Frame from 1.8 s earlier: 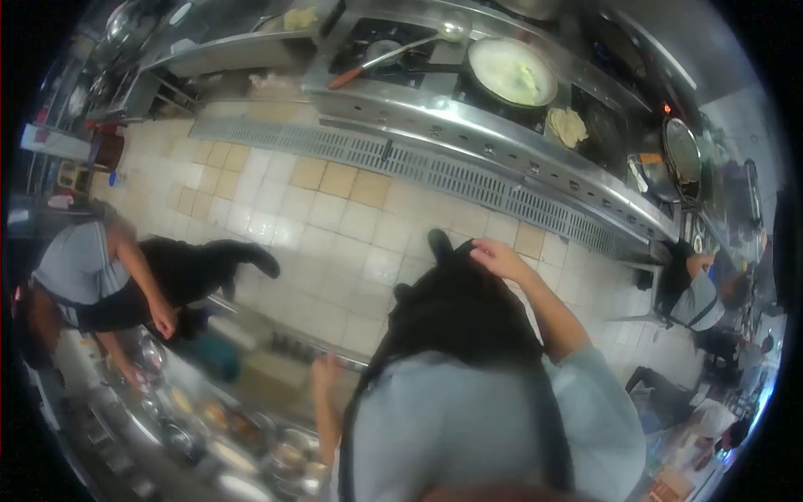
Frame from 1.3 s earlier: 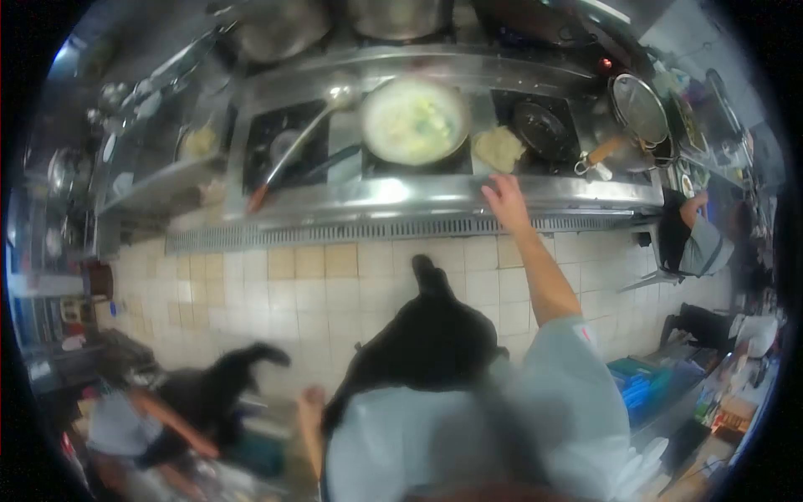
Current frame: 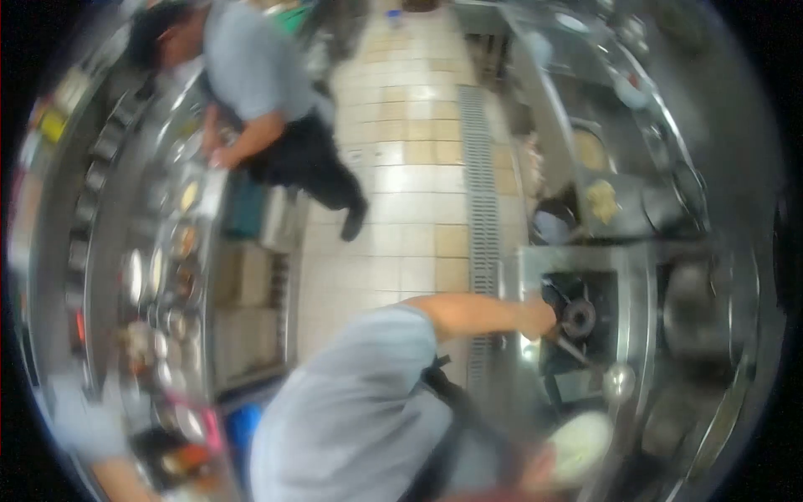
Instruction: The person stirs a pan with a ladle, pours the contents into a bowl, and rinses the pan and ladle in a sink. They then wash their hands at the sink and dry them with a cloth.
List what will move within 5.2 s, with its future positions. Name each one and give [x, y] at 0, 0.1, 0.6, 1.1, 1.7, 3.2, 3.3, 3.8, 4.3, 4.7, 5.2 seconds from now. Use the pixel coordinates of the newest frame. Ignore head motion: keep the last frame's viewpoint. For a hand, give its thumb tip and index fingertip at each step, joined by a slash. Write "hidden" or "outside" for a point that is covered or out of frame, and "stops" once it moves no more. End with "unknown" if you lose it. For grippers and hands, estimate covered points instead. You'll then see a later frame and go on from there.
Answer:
long steel ladle with wooden handle: [577, 354] [575, 357] [617, 426] [563, 500] outside outside [517, 500] [570, 428] [633, 234] [597, 350] outside
left hand: [533, 330]/[533, 328] [520, 341]/[521, 338] [511, 470]/[513, 454] [405, 342]/[400, 335] [410, 345]/[405, 332] [385, 357]/[378, 342] [382, 357]/[375, 342] [352, 352]/[344, 346] [347, 277]/[341, 278] [370, 283]/[373, 278] [468, 357]/[467, 346]
right hand: [550, 451]/[560, 442] [548, 437]/[560, 425] [561, 452]/[578, 436] outside outside outside outside [549, 470]/[552, 451] [603, 236]/[604, 238] [583, 369]/[586, 356] outside

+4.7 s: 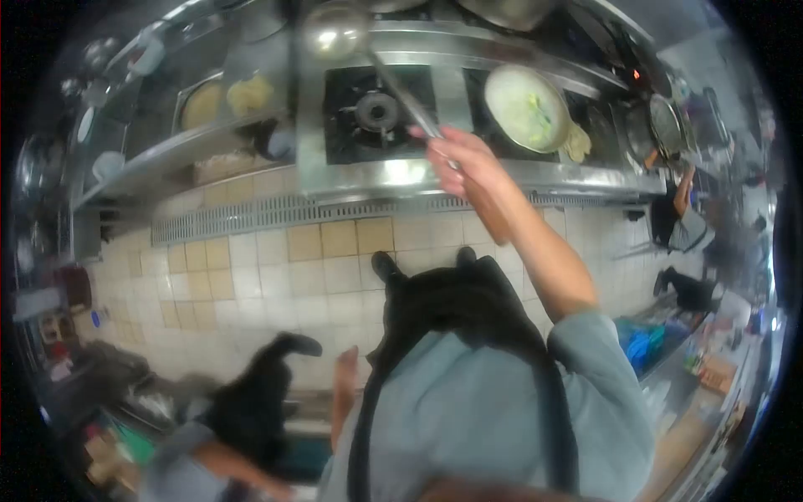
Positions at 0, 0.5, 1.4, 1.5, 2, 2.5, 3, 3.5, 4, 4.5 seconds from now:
long steel ladle with wooden handle: [408, 103] [647, 244] [566, 278] [565, 277] [560, 281] [559, 277] [558, 275] [561, 277] [576, 275] [613, 216]
left hand: [359, 353]/[353, 348] [421, 248]/[409, 247] [524, 188]/[523, 194] [524, 188]/[522, 193] [521, 190]/[519, 192] [526, 191]/[522, 194] [531, 198]/[529, 199] [526, 194]/[523, 196] [517, 201]/[512, 200] [429, 288]/[407, 283]
right hand: [434, 144]/[416, 136] [616, 303]/[612, 289] [561, 307]/[557, 304] [559, 303]/[555, 299] [552, 303]/[550, 300] [551, 299]/[548, 296] [550, 296]/[548, 292] [554, 299]/[551, 296] [568, 313]/[567, 305] [608, 260]/[606, 249]

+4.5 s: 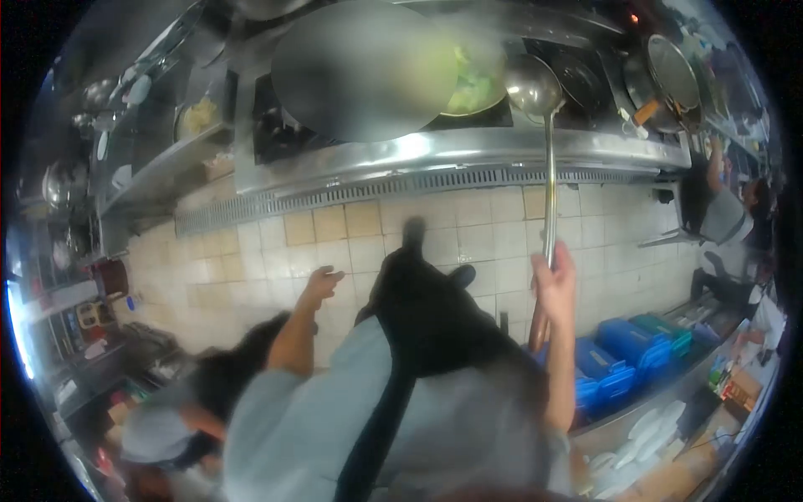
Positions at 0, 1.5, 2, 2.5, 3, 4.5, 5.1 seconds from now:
long steel ladle with wooden handle: [550, 188] [501, 109] [505, 129] [493, 147] [504, 106] [509, 109] [497, 134]
left hand: [346, 275]/[335, 268] [339, 283]/[333, 283] [341, 259]/[332, 256] [331, 264]/[324, 260] [319, 264]/[314, 260] [344, 178]/[347, 177] [331, 237]/[331, 245]
right hand: [536, 255]/[541, 238] [514, 161]/[514, 142] [517, 182]/[520, 161] [520, 210]/[523, 185] [503, 150]/[515, 133] [509, 150]/[519, 123] [507, 189]/[513, 165]

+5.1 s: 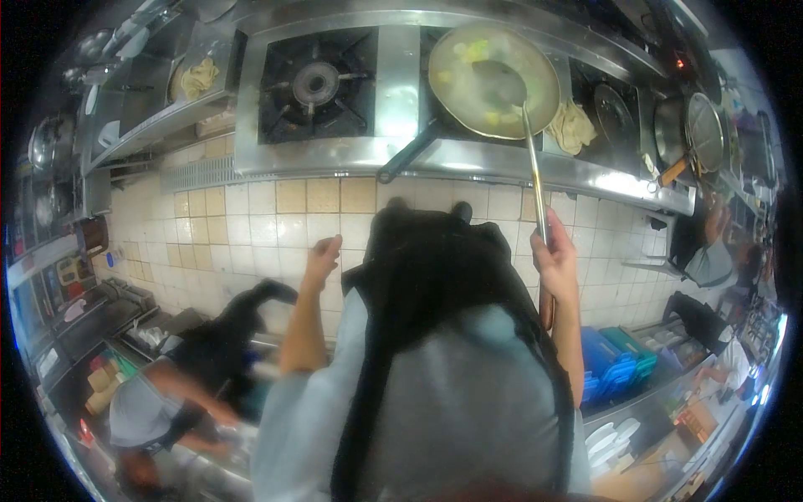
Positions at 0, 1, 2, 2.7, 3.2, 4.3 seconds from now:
long steel ladle with wooden handle: [536, 176] [610, 151] [535, 124] [531, 119] [520, 114] [62, 276]
left hand: [339, 237]/[335, 240] [370, 160]/[372, 160] [324, 255]/[324, 255] [315, 251]/[315, 248] [293, 208]/[292, 196] [116, 354]/[83, 338]
right hand: [534, 236]/[543, 210] [578, 215]/[586, 195] [555, 184]/[562, 162] [555, 180]/[561, 158] [563, 187]/[562, 160] unknown

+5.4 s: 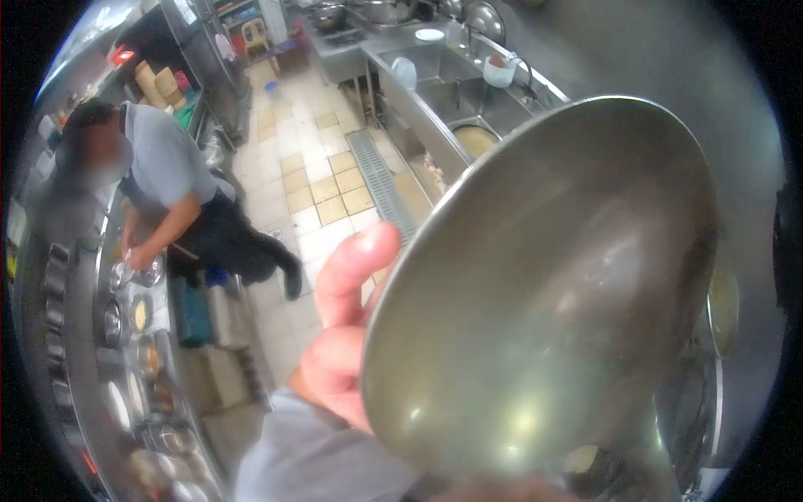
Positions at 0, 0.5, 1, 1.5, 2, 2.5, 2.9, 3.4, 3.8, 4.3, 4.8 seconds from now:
long steel ladle with wooden handle: hidden hidden [587, 346] [581, 428] [579, 458] [568, 446] [565, 434] [597, 452] [585, 476] outside outside
frying pan with black handle: [590, 398] [590, 398] [590, 398] [590, 398] [590, 398] [590, 398] [590, 398] [590, 398] [594, 391] [592, 394] [577, 433]

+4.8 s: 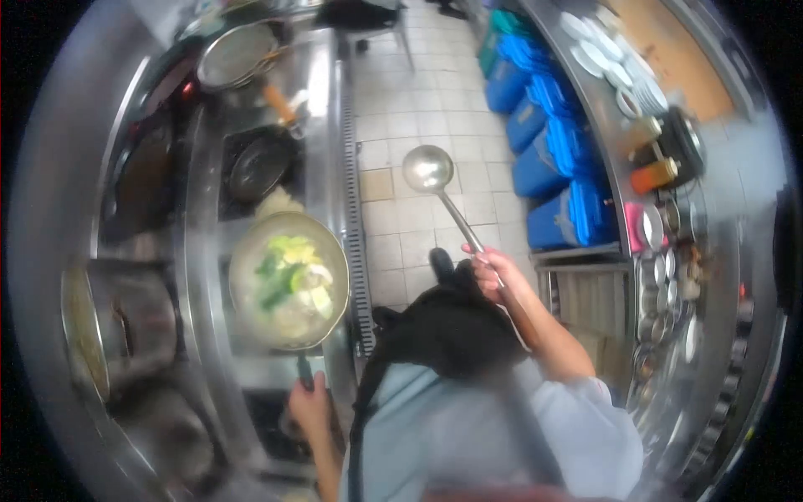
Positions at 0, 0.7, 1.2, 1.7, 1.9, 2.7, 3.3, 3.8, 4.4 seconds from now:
long steel ladle with wooden handle: [462, 226] [591, 178] [588, 106] [571, 63] [574, 58] [586, 44] [567, 11] [569, 8] [584, 14]
frying pan with black handle: [289, 281] [428, 127] [483, 74] [519, 30] [532, 31] [553, 25] [549, 14] stops
left hand: [320, 375]/[313, 383] [446, 208]/[426, 222] [466, 104]/[449, 103] [487, 32]/[471, 30] [499, 30]/[485, 27] [531, 19]/[519, 16] [525, 6]/[514, 3] stops
right hand: [480, 255]/[468, 248] [590, 215]/[584, 206] [588, 138]/[588, 133] [568, 81]/[573, 84] [572, 73]/[578, 74] [588, 49]/[587, 50] [575, 13]/[569, 18] [579, 11]/[570, 13] [593, 17]/[585, 19]

